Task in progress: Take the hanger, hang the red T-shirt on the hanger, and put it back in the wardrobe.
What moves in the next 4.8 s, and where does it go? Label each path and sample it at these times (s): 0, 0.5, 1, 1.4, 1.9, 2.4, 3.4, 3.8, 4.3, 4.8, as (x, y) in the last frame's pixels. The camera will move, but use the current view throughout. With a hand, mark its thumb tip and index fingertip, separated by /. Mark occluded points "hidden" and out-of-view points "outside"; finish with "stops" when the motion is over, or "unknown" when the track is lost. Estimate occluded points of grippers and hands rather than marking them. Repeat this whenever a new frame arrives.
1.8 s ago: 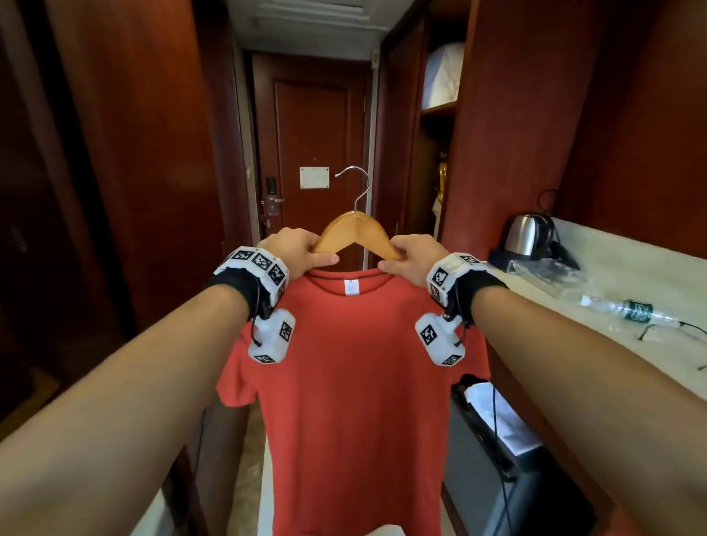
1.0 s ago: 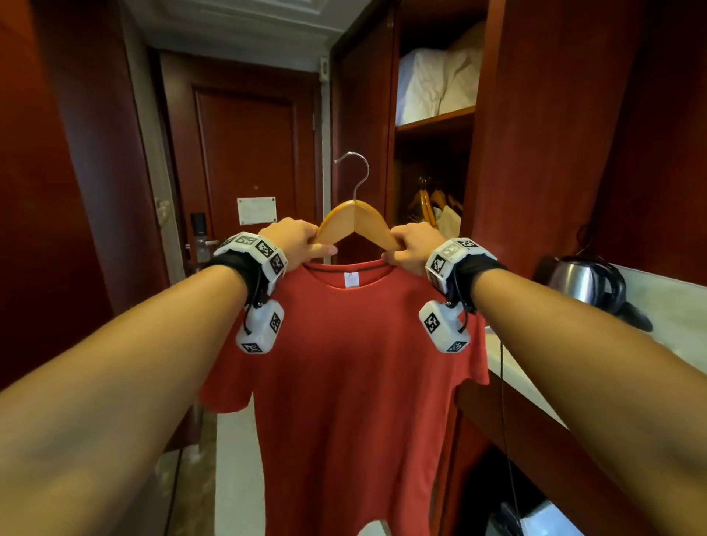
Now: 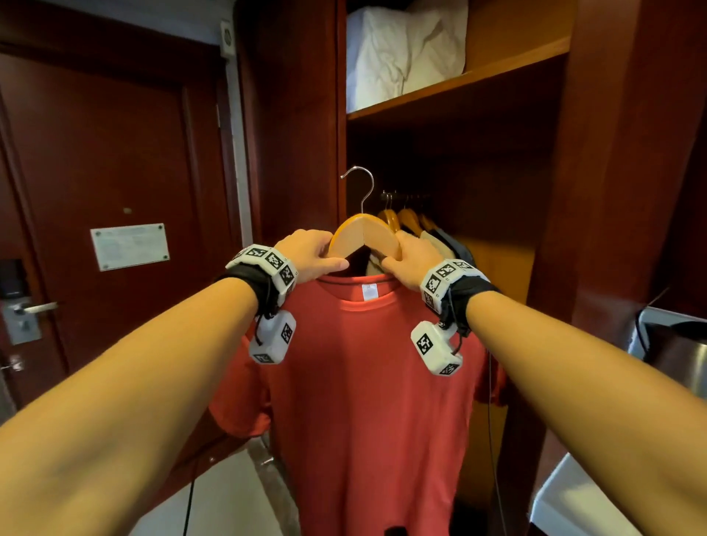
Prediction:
red T-shirt: (370, 403) (391, 342) (429, 338) (457, 340) (449, 328) (426, 301) (406, 296) (402, 296) (388, 300) (388, 300)
wooden hanger: (365, 231) (404, 225) (439, 238) (455, 249) (443, 242) (426, 219) (411, 217) (409, 216) stops
wooden hanger: hidden hidden (387, 220) (387, 220) (390, 218) (393, 218) (399, 218) (399, 218) (400, 213) (403, 213)
left hand: (348, 264)/(327, 262) (392, 250)/(379, 247) (407, 253)/(400, 253) (417, 253)/(421, 252) (410, 247)/(409, 250) (396, 202)/(394, 196) (392, 202)/(390, 192) (392, 202)/(390, 192) (398, 212)/(389, 192) (394, 211)/(390, 192)
right hand: (383, 261)/(392, 251) (422, 248)/(430, 242) (456, 257)/(460, 252) (471, 262)/(477, 257) (457, 257)/(463, 254) (432, 235)/(442, 232) (406, 224)/(419, 224) (402, 231)/(418, 231) (395, 215)/(400, 221) (393, 217)/(403, 226)

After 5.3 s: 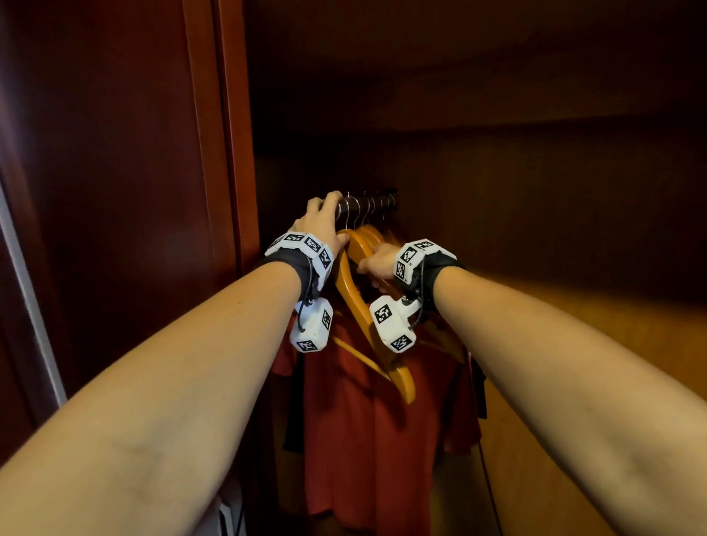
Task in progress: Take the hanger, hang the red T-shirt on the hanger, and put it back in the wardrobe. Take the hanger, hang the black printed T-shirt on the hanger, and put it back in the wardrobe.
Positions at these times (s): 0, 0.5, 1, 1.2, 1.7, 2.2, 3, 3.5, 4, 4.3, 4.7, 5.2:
wooden hanger: (360, 244) (367, 229) (395, 238) (419, 241) (589, 321) hidden hidden hidden hidden hidden hidden hidden
wooden hanger: (340, 269) (346, 269) (326, 257) (326, 257) (326, 257) (326, 257) hidden hidden hidden hidden hidden hidden
left hand: (347, 236)/(338, 198) (349, 240)/(335, 198) (366, 235)/(360, 213) (402, 234)/(398, 228) (566, 301)/(562, 306) unknown
right hand: (360, 269)/(368, 271) (368, 242)/(377, 251) (396, 253)/(412, 267) (412, 260)/(433, 276) (573, 329)/(627, 369) unknown

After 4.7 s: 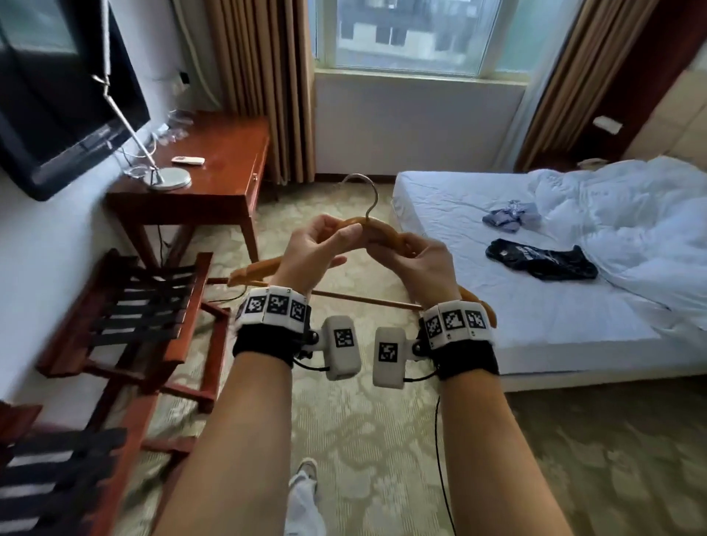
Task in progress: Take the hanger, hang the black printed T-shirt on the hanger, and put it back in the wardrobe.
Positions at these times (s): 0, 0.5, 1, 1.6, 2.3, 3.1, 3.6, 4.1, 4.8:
wooden hanger: (366, 232) (418, 141) (488, 121) (542, 135) (554, 185) (545, 236) (543, 242) (547, 223) (584, 153)
black printed T-shirt: (541, 261) (541, 261) (541, 261) (541, 261) (541, 261) (541, 261) (550, 253) (556, 239) (556, 185)
left hand: (357, 222)/(350, 228) (413, 135)/(407, 139) (488, 114)/(482, 117) (544, 124)/(536, 135) (552, 180)/(549, 185) (515, 251)/(506, 259) (506, 251)/(501, 258) (516, 229)/(511, 235) (575, 145)/(573, 153)
right hand: (369, 243)/(378, 245) (417, 146)/(423, 153) (488, 127)/(492, 134) (538, 143)/(541, 141) (550, 187)/(551, 189) (540, 239)/(546, 238) (538, 244)/(539, 244) (541, 225)/(541, 226) (576, 157)/(576, 159)

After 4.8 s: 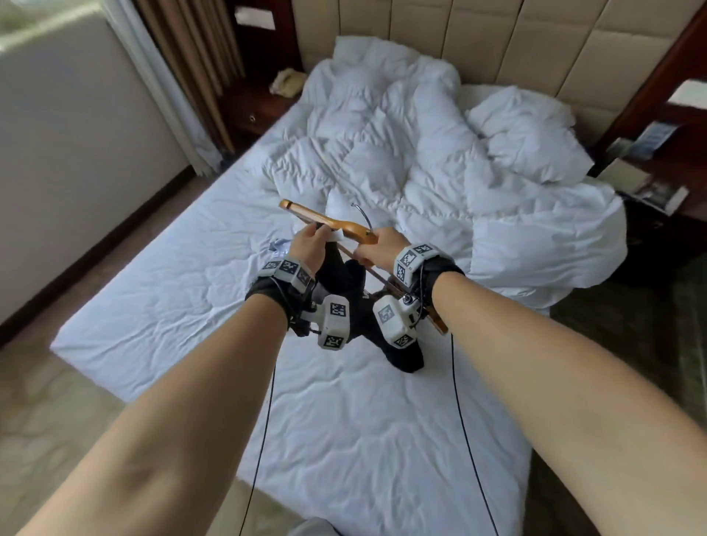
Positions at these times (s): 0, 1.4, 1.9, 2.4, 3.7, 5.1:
wooden hanger: (359, 233) outside outside outside (275, 199) (260, 215)
black printed T-shirt: (362, 309) (247, 207) (240, 199) (232, 202) (204, 277) (218, 280)
left hand: (329, 222)/(334, 230) outside outside outside (98, 149)/(104, 139) (149, 177)/(168, 180)
right hand: (354, 249)/(359, 255) outside outside outside (298, 164)/(274, 210) (265, 170)/(291, 233)

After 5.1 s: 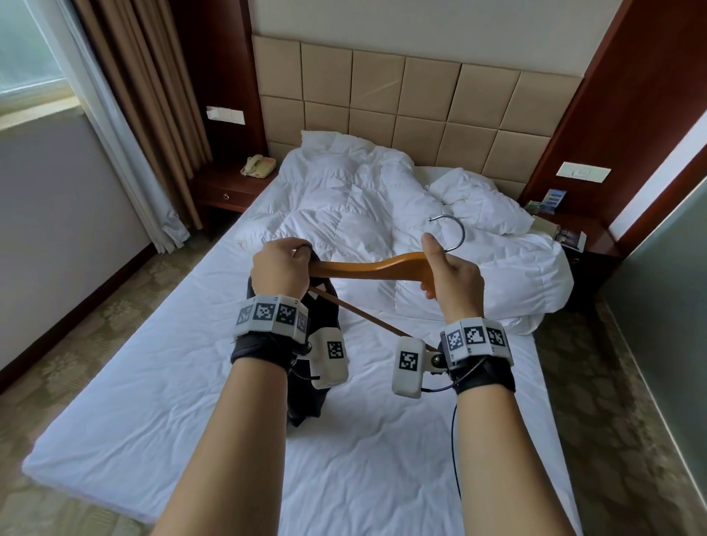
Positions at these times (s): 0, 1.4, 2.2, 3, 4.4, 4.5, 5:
wooden hanger: (411, 267) (377, 269) (375, 240) (360, 215) (378, 222) (383, 223) (406, 234)
black printed T-shirt: (313, 337) (349, 330) (335, 328) (337, 314) (357, 322) (367, 323) (387, 329)
left hand: (301, 247)/(314, 249) (399, 262)/(381, 267) (389, 225)/(382, 235) (364, 191)/(339, 206) (392, 195)/(364, 215) (397, 196)/(368, 215) (414, 205)/(378, 236)
right hand: (433, 233)/(428, 280) (365, 284)/(381, 277) (382, 247)/(380, 265) (453, 260)/(448, 266) (431, 234)/(438, 251) (425, 232)/(424, 250) (404, 251)/(417, 254)

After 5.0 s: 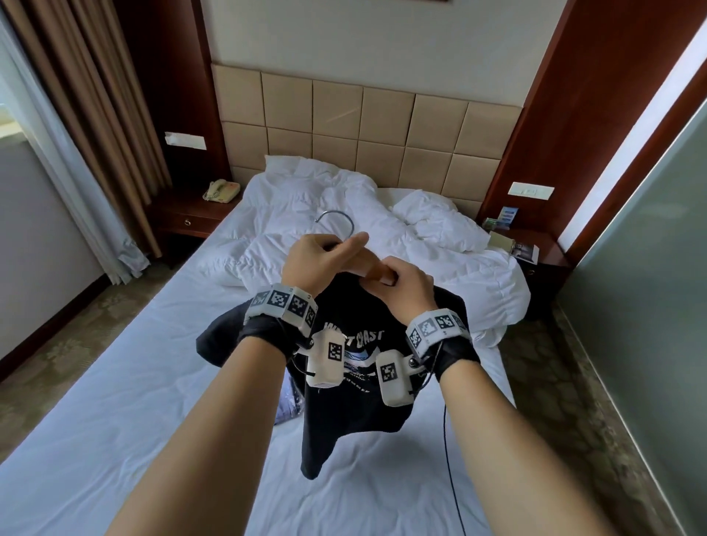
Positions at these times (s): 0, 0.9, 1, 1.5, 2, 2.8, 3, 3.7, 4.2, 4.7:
wooden hanger: (362, 263) (392, 251) (398, 251) (405, 259) (375, 265) (340, 249) (335, 251) (340, 242) (342, 249) (340, 253)
black printed T-shirt: (348, 359) (355, 364) (352, 366) (335, 368) (330, 379) (326, 377) (328, 377) (330, 370) (327, 365) (324, 373)
left hand: (367, 236)/(336, 266) (266, 269)/(274, 274) (261, 268)/(266, 271) (240, 275)/(239, 282) (277, 269)/(285, 285) (306, 263)/(290, 286) (304, 264)/(288, 290) (309, 255)/(298, 269) (308, 265)/(295, 278) (311, 275)/(293, 288)
right hand: (362, 279)/(375, 282) (406, 268)/(420, 279) (410, 270)/(423, 281) (411, 274)/(423, 286) (384, 279)/(401, 295) (408, 296)/(411, 302) (408, 297)/(410, 300) (394, 279)/(402, 270) (340, 314)/(337, 311) (354, 311)/(349, 309)

